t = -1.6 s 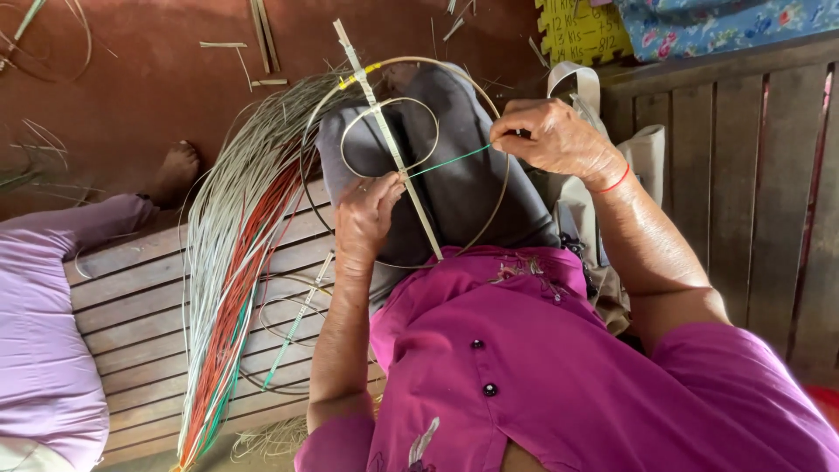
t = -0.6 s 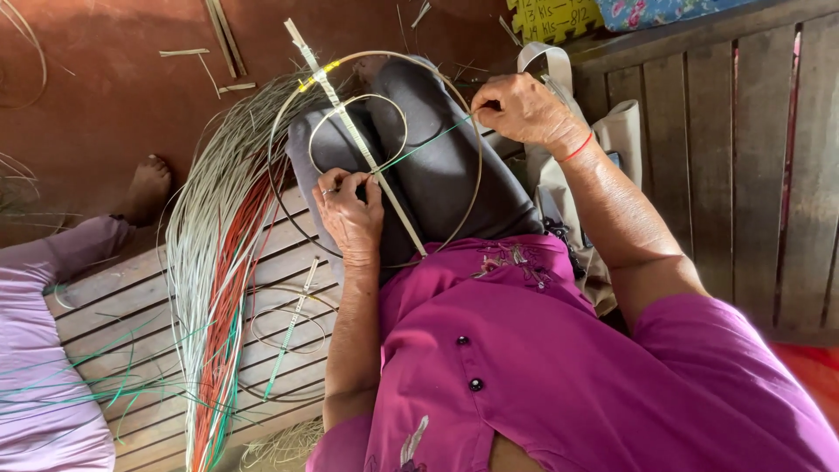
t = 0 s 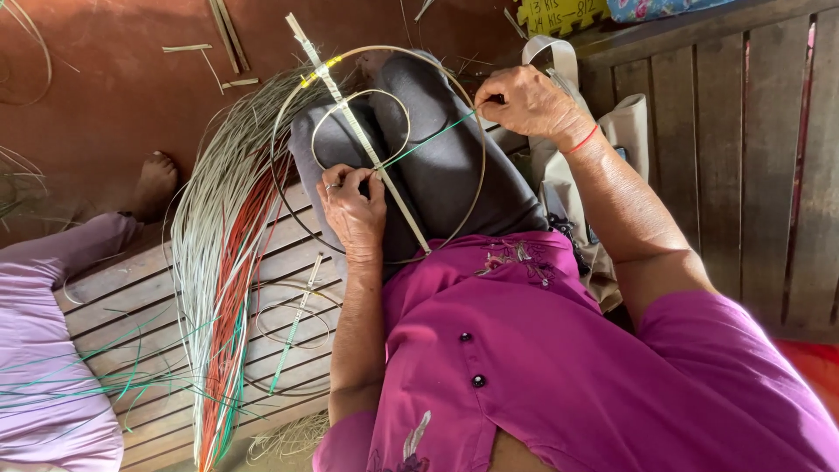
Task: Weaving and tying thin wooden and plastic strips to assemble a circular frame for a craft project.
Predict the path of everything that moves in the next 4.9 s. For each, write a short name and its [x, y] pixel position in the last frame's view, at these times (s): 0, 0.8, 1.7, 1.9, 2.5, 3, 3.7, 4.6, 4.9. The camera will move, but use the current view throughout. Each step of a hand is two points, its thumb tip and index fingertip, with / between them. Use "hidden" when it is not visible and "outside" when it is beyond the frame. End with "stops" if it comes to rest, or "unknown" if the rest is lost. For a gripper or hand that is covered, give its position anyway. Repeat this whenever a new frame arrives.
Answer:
thin green plastic strip: [467, 115] [412, 129] [409, 134] [412, 136] [410, 138] [457, 122] [455, 112] [455, 109] [444, 156]
left hand: [374, 175]/[370, 177] [298, 226]/[294, 226] [295, 223]/[291, 223] [292, 223]/[290, 224] [292, 223]/[290, 222] [362, 176]/[356, 177] [361, 170]/[361, 173] [364, 169]/[362, 174] [392, 207]/[378, 206]
right hand: [488, 106]/[478, 111] [387, 151]/[395, 154] [387, 157]/[391, 159] [385, 159]/[389, 162] [382, 162]/[384, 162] [475, 107]/[469, 116] [474, 96]/[463, 101] [478, 96]/[467, 103] [453, 155]/[447, 156]

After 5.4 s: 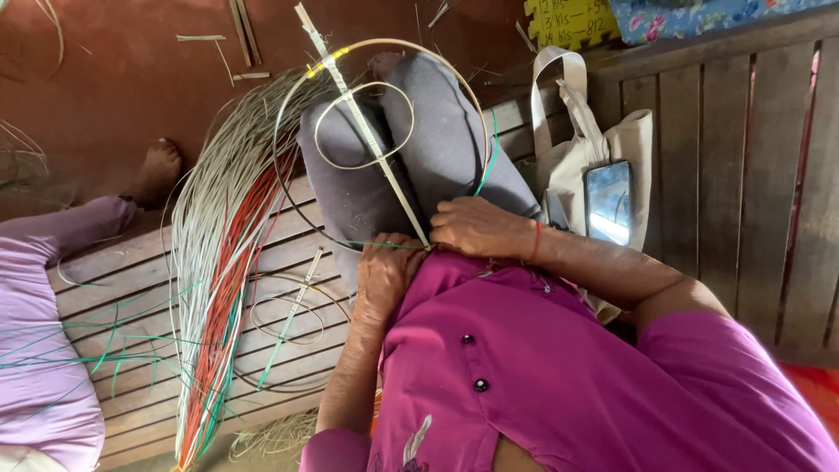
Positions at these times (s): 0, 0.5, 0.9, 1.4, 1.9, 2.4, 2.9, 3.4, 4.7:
thin green plastic strip: [448, 229] [459, 232] [454, 238] [469, 193] [459, 149] [481, 125] [483, 128] [483, 128] [423, 150]
left hand: [428, 251]/[421, 249] [431, 258]/[427, 254] [435, 262]/[433, 260] [419, 269]/[415, 264] [376, 178]/[373, 178] [384, 179]/[382, 177] [387, 177]/[384, 177] [384, 177]/[382, 179] [298, 213]/[294, 216]
right hand: [433, 249]/[451, 244] [438, 252]/[456, 253] [440, 258]/[457, 259] [462, 195]/[478, 198] [464, 140]/[471, 141] [507, 110]/[497, 116] [502, 120]/[492, 122] [504, 121]/[493, 124] [406, 151]/[406, 163]

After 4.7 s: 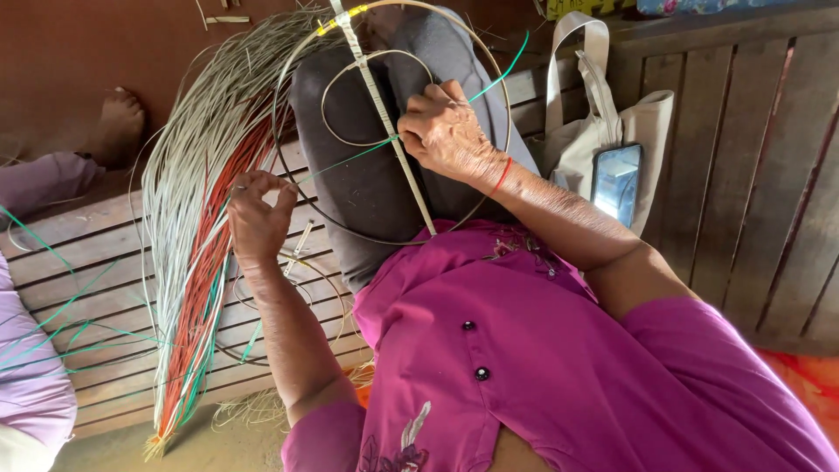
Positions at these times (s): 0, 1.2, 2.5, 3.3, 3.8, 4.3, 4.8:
circular wooden hoop frame with central stick: [389, 126] [389, 126] [427, 34] [426, 9] [399, 28] [376, 65] [390, 74]
thin green plastic strip: [430, 122] [427, 198] [431, 173] [424, 161] [416, 172] [412, 134] [389, 110]
left hand: [289, 185]/[284, 188] [237, 203]/[248, 194] [392, 173]/[394, 145] [348, 161]/[354, 148] [383, 171]/[376, 164] [361, 180]/[364, 182] [365, 177]/[372, 185]
right hand: [413, 123]/[412, 136] [429, 196]/[427, 203] [404, 179]/[416, 189] [392, 153]/[403, 168] [392, 162]/[386, 169] [557, 113]/[521, 120] [394, 182]/[391, 180]

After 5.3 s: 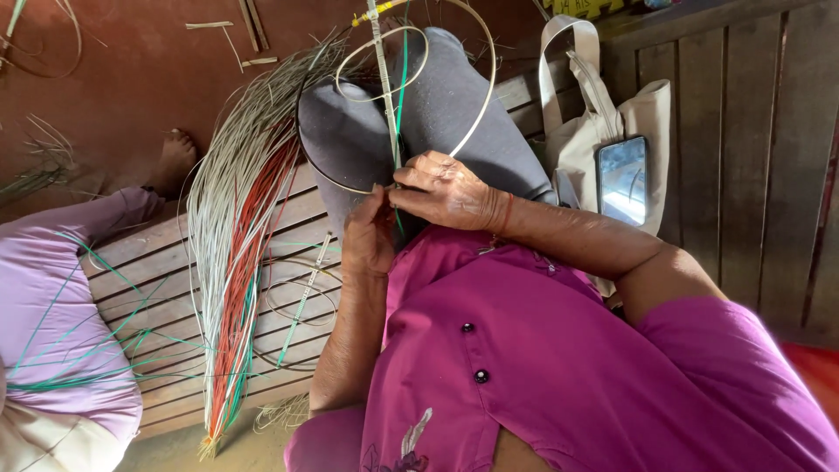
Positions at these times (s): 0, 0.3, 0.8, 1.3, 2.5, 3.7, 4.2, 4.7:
circular wooden hoop frame with central stick: [388, 94] [393, 96] [395, 98] [392, 95] [417, 127] [404, 129] stops
thin green plastic strip: [400, 111] [397, 102] [401, 109] [416, 126] [387, 149] [396, 131] [427, 106] [404, 162]
left hand: [380, 183]/[393, 183] [388, 196]/[400, 201] [388, 198]/[398, 200] [406, 201]/[405, 194] [393, 240]/[391, 234] [397, 237]/[394, 231] [395, 239]/[394, 233] [413, 241]/[404, 223]
right hand: [397, 197]/[387, 196] [403, 191]/[402, 192] [406, 192]/[402, 189] [400, 187]/[395, 185] [378, 68]/[375, 66] [405, 181]/[396, 171] [468, 60]/[467, 48] unknown

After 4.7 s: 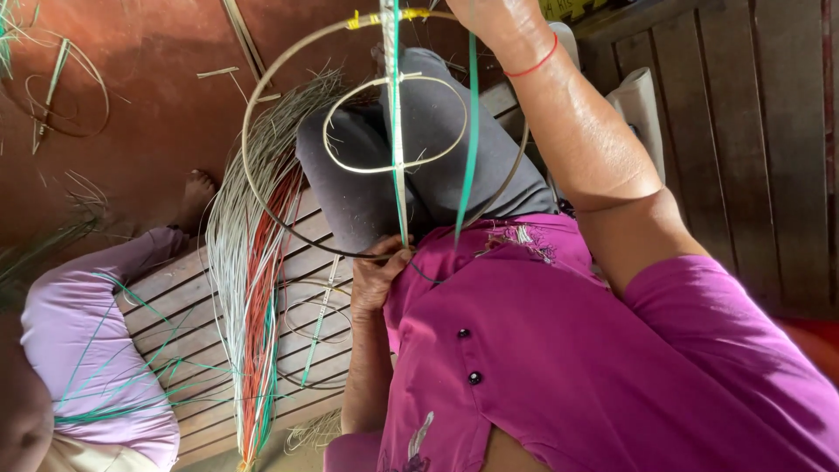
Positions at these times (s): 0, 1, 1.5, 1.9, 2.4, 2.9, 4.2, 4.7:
circular wooden hoop frame with central stick: [397, 151] [238, 99] [238, 112] [257, 106] [296, 111] [172, 183] hidden [128, 4]
thin green plastic strip: [400, 177] [345, 161] [336, 170] [338, 180] [354, 189] [296, 145] hidden [234, 113]
left hand: [416, 251]/[406, 235] [356, 178]/[357, 166] [356, 183]/[355, 171] [363, 196]/[365, 186] [364, 212]/[369, 203] [294, 205]/[299, 190] unknown

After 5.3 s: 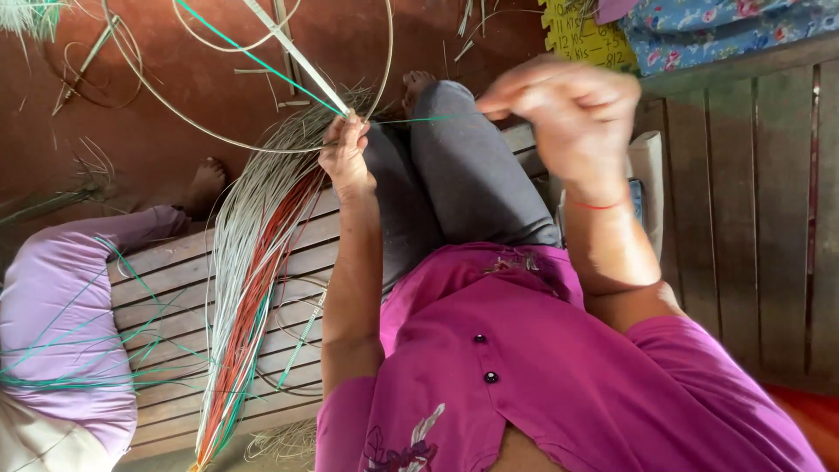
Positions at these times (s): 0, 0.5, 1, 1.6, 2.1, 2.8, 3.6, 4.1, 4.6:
circular wooden hoop frame with central stick: [275, 29] [257, 22] [236, 13] [252, 21] [268, 52] [287, 67] [279, 73] [281, 79] [291, 79]
thin green plastic strip: [328, 108] [369, 107] [372, 133] [378, 134] [378, 135] [379, 137] [381, 135] [392, 141] [398, 153]
left hand: [355, 114]/[349, 112] [360, 119]/[358, 109] [350, 114]/[347, 99] [355, 123]/[351, 110] [363, 128]/[360, 116] [369, 132]/[367, 122] [370, 132]/[369, 124] [382, 144]/[381, 133] [394, 159]/[392, 148]
right hand: [516, 95]/[503, 97] [438, 201]/[444, 213] [443, 221]/[448, 233] [451, 221]/[452, 231] [452, 219]/[453, 231] [452, 221]/[456, 233] [449, 220]/[451, 230] [424, 199]/[428, 210] [407, 166]/[409, 172]

